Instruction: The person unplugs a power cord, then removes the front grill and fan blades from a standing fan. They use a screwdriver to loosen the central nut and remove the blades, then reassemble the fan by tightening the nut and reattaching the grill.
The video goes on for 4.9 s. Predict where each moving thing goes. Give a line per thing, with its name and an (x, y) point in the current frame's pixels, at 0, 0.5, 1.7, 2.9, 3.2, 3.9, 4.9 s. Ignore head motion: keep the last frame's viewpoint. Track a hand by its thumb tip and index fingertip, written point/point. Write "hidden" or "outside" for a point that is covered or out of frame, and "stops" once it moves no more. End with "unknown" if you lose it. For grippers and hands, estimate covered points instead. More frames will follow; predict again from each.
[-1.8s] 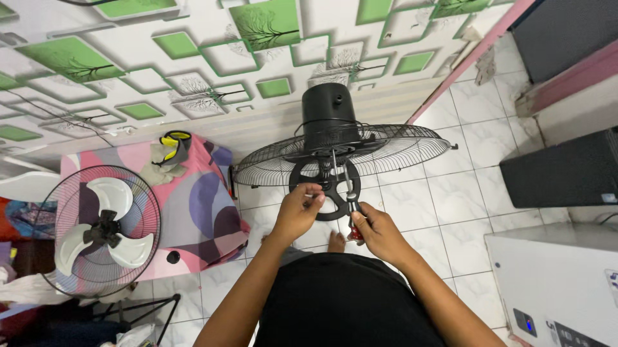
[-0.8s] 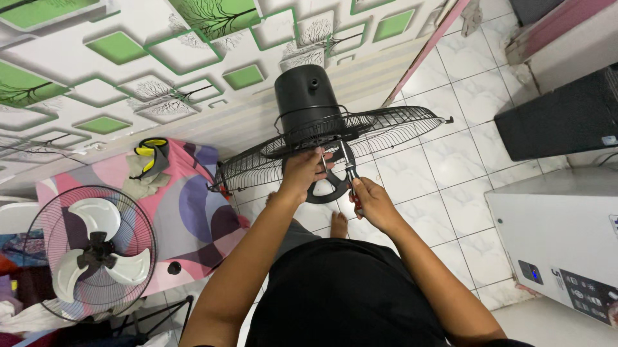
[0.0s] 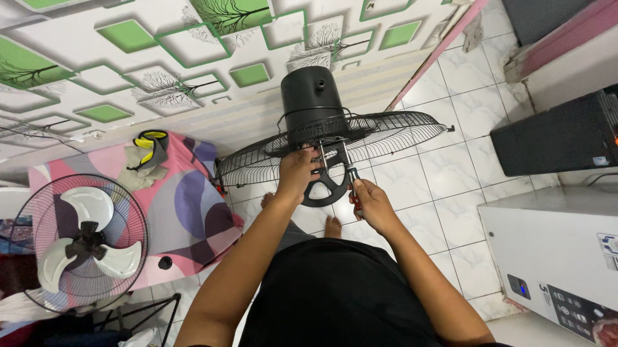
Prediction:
left hand: (308, 148)/(315, 149) (306, 146)/(314, 149) (304, 147)/(312, 152) (304, 154)/(301, 164) (263, 147)/(262, 152) (264, 138)/(264, 143) (264, 138)/(263, 145)
right hand: (357, 181)/(347, 191) (356, 180)/(347, 190) (357, 177)/(364, 175) (366, 176)/(355, 183) (363, 179)/(348, 185) (344, 187)/(342, 186) (362, 179)/(343, 182)

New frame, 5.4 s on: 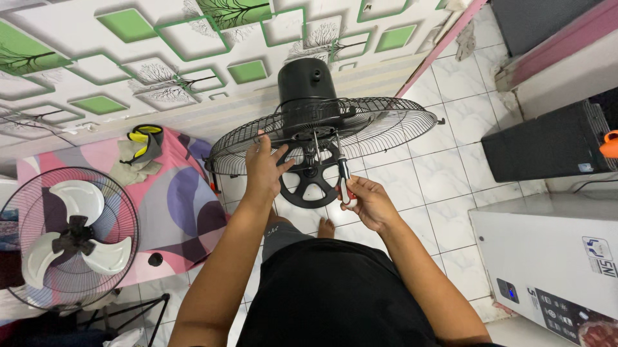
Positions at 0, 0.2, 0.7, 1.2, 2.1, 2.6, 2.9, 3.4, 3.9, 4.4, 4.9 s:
screwdriver with red, white and black handle: (344, 172) (347, 170) (345, 170) (349, 168) (351, 168) (351, 165) (352, 167) (352, 169) (350, 168) (354, 167) (358, 164)
left hand: (262, 134)/(261, 141) (262, 134)/(261, 141) (262, 133)/(268, 140) (297, 155)/(283, 150) (270, 128)/(272, 109) (273, 127)/(272, 110) (276, 129)/(273, 111) (279, 130)/(273, 113) (310, 172)/(294, 175) (323, 145)/(329, 144) (335, 132)/(341, 142)
right hand: (350, 181)/(341, 183) (350, 177)/(345, 185) (358, 177)/(343, 180) (350, 172)/(343, 181) (367, 168)/(351, 173) (354, 174)/(351, 175) (364, 171)/(349, 174) (363, 162)/(356, 173) (355, 168)/(347, 168) (365, 167)/(355, 174) (366, 165)/(361, 165)

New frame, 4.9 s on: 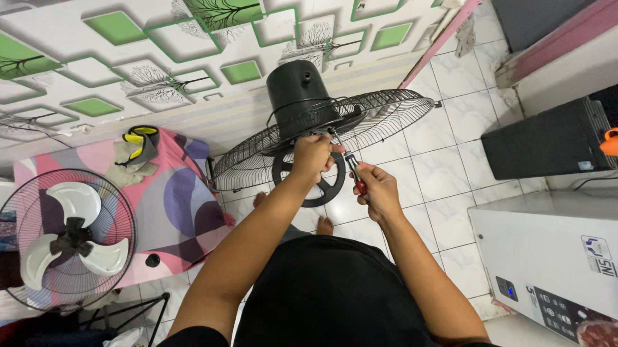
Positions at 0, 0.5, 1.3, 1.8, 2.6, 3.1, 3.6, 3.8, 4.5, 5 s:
left hand: (329, 133)/(335, 143) (338, 125)/(342, 134) (318, 130)/(341, 133) (323, 131)/(338, 133) (328, 131)/(333, 133) (327, 129)/(334, 132) (322, 129)/(335, 131) (323, 127)/(335, 130) (326, 129)/(334, 133) (329, 132)/(335, 135)
right hand: (360, 166)/(356, 166) (359, 173)/(359, 165) (360, 177)/(359, 170) (361, 174)/(354, 172) (352, 180)/(356, 168) (352, 181)/(362, 165) (366, 171)/(358, 167) (346, 178)/(355, 167) (343, 179)/(354, 165) (347, 174)/(343, 175)

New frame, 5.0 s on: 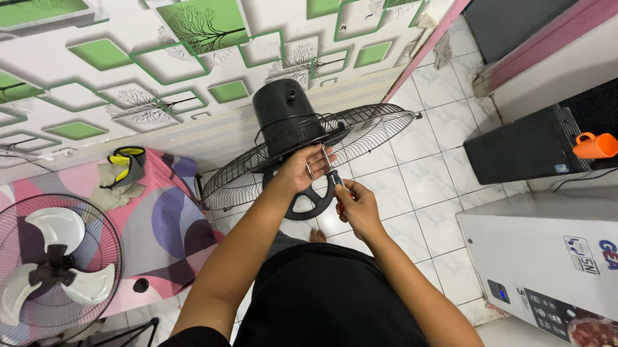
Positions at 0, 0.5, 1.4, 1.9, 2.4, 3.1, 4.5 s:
screwdriver with red, white and black handle: (335, 178) (336, 180) (340, 213) (317, 227) (226, 272) (159, 296) (197, 257)
small metal screw: hidden hidden (323, 185) (285, 216) (170, 290) (90, 319) hidden
left hand: (317, 145)/(323, 147) (318, 146)/(324, 148) (324, 182)/(328, 184) (290, 210)/(296, 208) (190, 273)/(194, 267) (129, 307)/(129, 306) (171, 254)/(168, 251)
right hand: (337, 185)/(334, 187) (335, 191)/(337, 185) (338, 227)/(339, 218) (322, 241)/(323, 231) (234, 281)/(231, 271) (165, 302)/(168, 293) (203, 267)/(204, 260)

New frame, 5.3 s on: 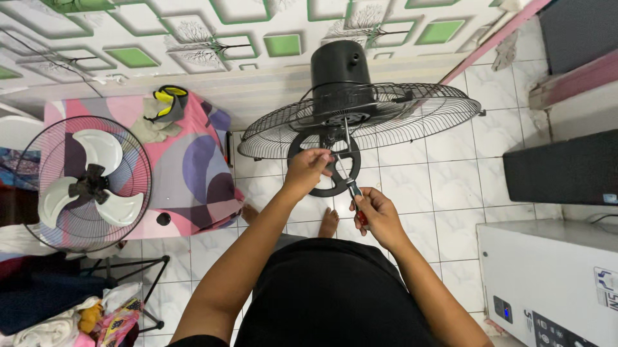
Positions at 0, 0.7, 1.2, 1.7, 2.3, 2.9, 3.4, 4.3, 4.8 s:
screwdriver with red, white and black handle: (353, 189) (349, 177) (329, 165) (329, 164) (329, 164) (331, 164) (331, 163) (323, 165) (322, 166)
left hand: (327, 156)/(329, 153) (316, 138)/(321, 137) (311, 130)/(320, 134) (310, 129)/(319, 133) (308, 128)/(318, 133) (309, 127)/(318, 132) (309, 127)/(319, 132) (325, 147)/(333, 152) (328, 146)/(329, 157)
right hand: (358, 196)/(352, 197) (353, 186)/(347, 185) (332, 172)/(328, 170) (332, 172)/(327, 171) (332, 170)/(327, 168) (333, 169)/(328, 168) (334, 168)/(328, 168) (331, 169)/(322, 163) (315, 183)/(317, 180)

